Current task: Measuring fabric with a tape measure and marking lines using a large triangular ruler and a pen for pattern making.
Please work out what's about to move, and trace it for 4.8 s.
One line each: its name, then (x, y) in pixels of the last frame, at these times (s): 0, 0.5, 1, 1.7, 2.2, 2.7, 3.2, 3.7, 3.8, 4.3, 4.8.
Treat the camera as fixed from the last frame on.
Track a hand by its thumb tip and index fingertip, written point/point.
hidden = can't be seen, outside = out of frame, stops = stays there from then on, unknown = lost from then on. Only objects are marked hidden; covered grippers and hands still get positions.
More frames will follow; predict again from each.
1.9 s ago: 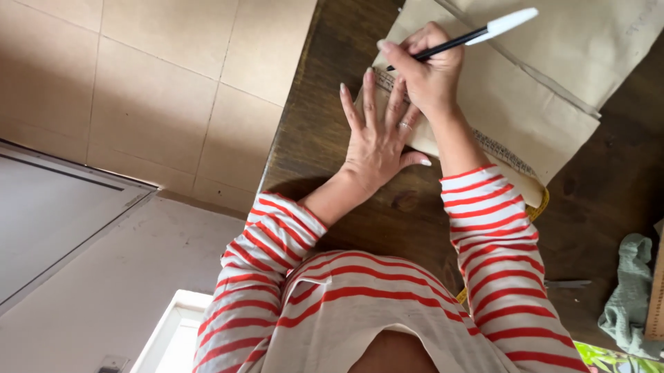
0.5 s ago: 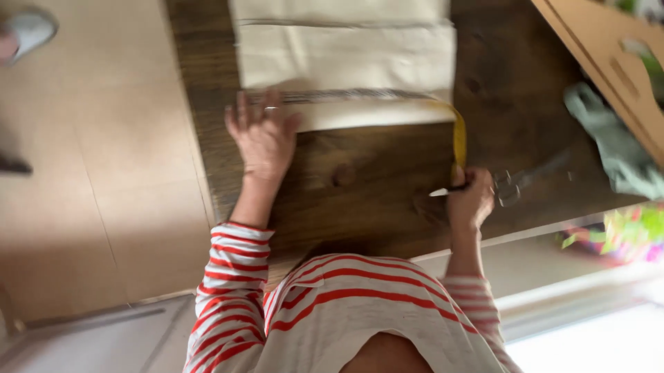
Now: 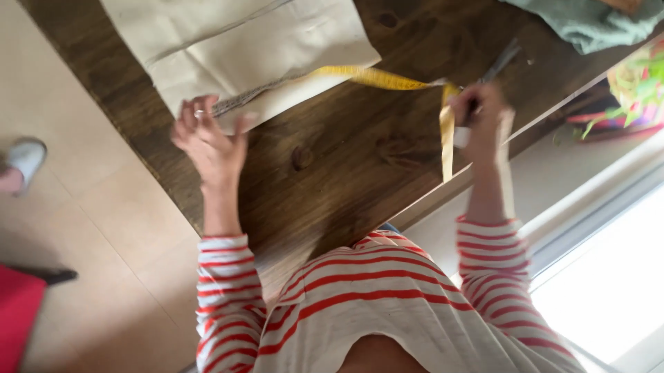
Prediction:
black pen with white cap: (469, 116) hidden hidden outside (495, 36) (392, 94) (262, 165) (220, 217) (211, 239) (344, 153) (343, 81)
yellow tape measure: (368, 77) (544, 41) outside outside outside hidden hidden hidden hidden hidden hidden
large wooden triangular ruler: (628, 5) (628, 5) (628, 5) outside outside (287, 72) (96, 168) outside outside outside outside
left hand: (259, 121)/(219, 99) (477, 116)/(482, 123) outside outside (425, 78)/(428, 36) (173, 317)/(172, 293) (45, 136)/(72, 126) outside outside outside outside

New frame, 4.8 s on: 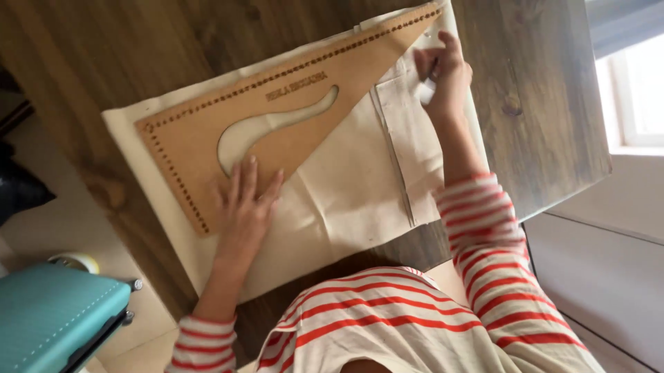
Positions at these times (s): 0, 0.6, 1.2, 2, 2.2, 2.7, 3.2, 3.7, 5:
black pen with white cap: (432, 77) (480, 129) (440, 89) (435, 98) (434, 97) (427, 94) (433, 97) (438, 88) (500, 84)
large wooden triangular ruler: (275, 119) (305, 123) (298, 131) (266, 145) (266, 140) (269, 132) (277, 129) (282, 131) (279, 126)
cream fabric piece: (306, 166) (330, 178) (334, 174) stops
left hand: (276, 192)/(275, 168) (208, 222)/(182, 225) (221, 193)/(187, 214) (201, 186)/(152, 180) (206, 174)/(159, 167) (232, 152)/(183, 131) (236, 153)/(186, 129) (233, 150)/(193, 125) (234, 149)/(188, 122)
right hand: (423, 50)/(431, 48) (480, 108)/(493, 97) (431, 73)/(443, 48) (422, 77)/(429, 62) (422, 75)/(426, 62) (418, 72)/(422, 58) (422, 72)/(425, 56) (427, 69)/(430, 58) (487, 75)/(479, 64)

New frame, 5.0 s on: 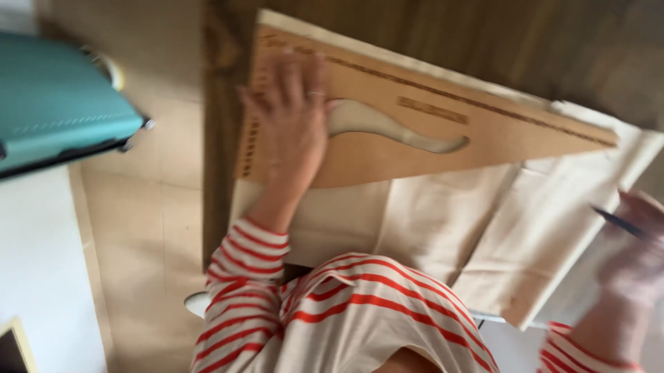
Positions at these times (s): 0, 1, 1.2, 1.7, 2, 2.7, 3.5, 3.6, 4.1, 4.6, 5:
black pen with white cap: (628, 226) (389, 32) (378, 39) (312, 19) (305, 19) (364, 38) (590, 114) (621, 121) (618, 170) (646, 205) (635, 192)
large wooden triangular ruler: (399, 119) (371, 125) (372, 123) (364, 122) (369, 124) (372, 120) (396, 115) (394, 116) (418, 109) (443, 146) (436, 141)
left hand: (336, 104)/(317, 53) (329, 103)/(310, 59) (327, 104)/(311, 56) (327, 94)/(309, 76) (326, 94)/(306, 88) (330, 99)/(313, 55) (332, 101)/(328, 57) (330, 100)/(328, 57) (319, 96)/(263, 29) (356, 136)/(325, 94) (357, 130)/(339, 101)
right hand: (623, 209)/(623, 190) (325, 29)/(329, 28) (322, 31)/(318, 30) (265, 21)/(265, 17) (260, 23)/(259, 20) (315, 38)/(316, 37) (535, 105)/(537, 102) (564, 107)/(566, 107) (607, 147)/(623, 150) (619, 180)/(650, 189) (606, 169)/(641, 179)

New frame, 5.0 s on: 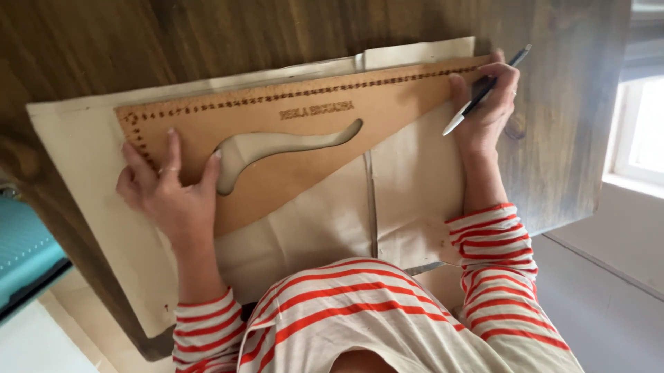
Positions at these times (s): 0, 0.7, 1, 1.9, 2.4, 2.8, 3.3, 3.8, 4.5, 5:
black pen with white cap: (486, 90) (474, 92) (475, 91) (473, 91) (474, 90) (474, 90) (470, 98) (362, 74) (489, 52) (537, 40)
large wooden triangular ruler: (288, 128) (282, 130) (282, 128) (279, 129) (277, 131) (279, 129) (273, 129) (274, 126) (284, 121) (286, 116)
left hand: (213, 152)/(172, 136) (210, 150)/(175, 133) (210, 148)/(177, 132) (357, 163)/(352, 104) (355, 160)/(352, 104) (358, 159)/(353, 104) (359, 154)/(352, 104) (354, 154)/(351, 109) (360, 150)/(361, 98) (379, 144)/(376, 92)
right hand: (454, 80)/(484, 76) (455, 80)/(471, 77) (458, 78)/(470, 74) (454, 78)/(468, 74) (454, 77)/(467, 74) (455, 76)/(468, 73) (425, 61)/(403, 60) (319, 63)/(338, 76) (445, 32)/(453, 57) (501, 17)/(504, 47)

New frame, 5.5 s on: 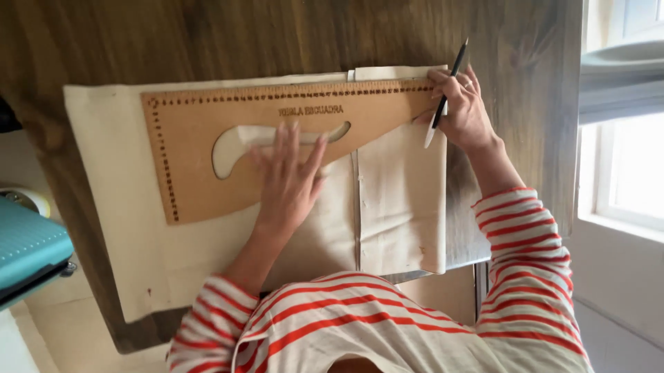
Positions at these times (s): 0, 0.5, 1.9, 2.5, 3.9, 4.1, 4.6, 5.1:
black pen with white cap: (446, 94) (574, 146) (427, 120) (446, 107) stops
large wooden triangular ruler: (282, 124) (521, 87) (494, 68) stops
cream fabric piece: (275, 192) (275, 192) (308, 222) (307, 216) (296, 222) (279, 229) (267, 216) (266, 211)
left hand: (328, 180)/(326, 140) (349, 242)/(331, 217) (415, 204)/(401, 182) (420, 223)/(400, 201) (427, 156)/(400, 133) (421, 157)/(397, 132) (403, 130)/(393, 105) (407, 129)/(393, 104)
right hand: (413, 123)/(432, 76) (546, 140)/(589, 121) (404, 110)/(409, 96) (407, 106)/(383, 98) (394, 114)/(378, 98) (400, 108)/(389, 86) (400, 111)/(393, 95) (406, 115)/(399, 93)

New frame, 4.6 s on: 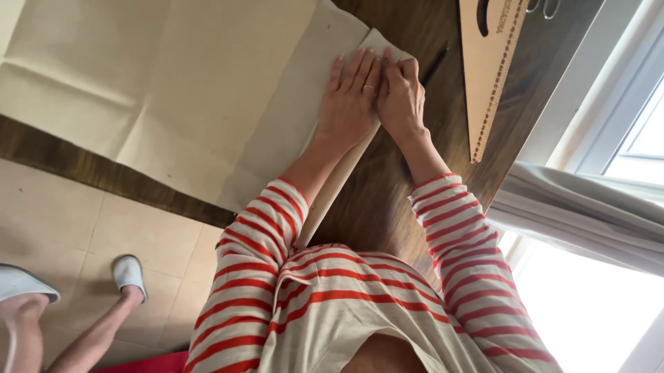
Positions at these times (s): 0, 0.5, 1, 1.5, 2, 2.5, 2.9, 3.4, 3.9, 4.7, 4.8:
cream fabric piece: (187, 93) (189, 79) (204, 78) (201, 77) (203, 69) (202, 72) (189, 71) (187, 53) (176, 44) (189, 30) (190, 31)
left hand: (375, 94)/(379, 60) (379, 94)/(380, 59) (380, 96)/(367, 46) (354, 75)/(352, 42) (367, 77)/(369, 47) (379, 82)/(380, 51) (367, 82)/(363, 44) (347, 134)/(369, 66) (373, 69)/(386, 42) (388, 68)/(383, 45) (388, 68)/(383, 50)
right hand: (383, 76)/(385, 57) (386, 78)/(391, 51) (390, 77)/(400, 71) (372, 74)/(380, 69) (384, 60)/(383, 67) (425, 41)/(444, 32) (399, 72)/(403, 78) (389, 77)/(389, 85) (394, 74)/(390, 82) stops

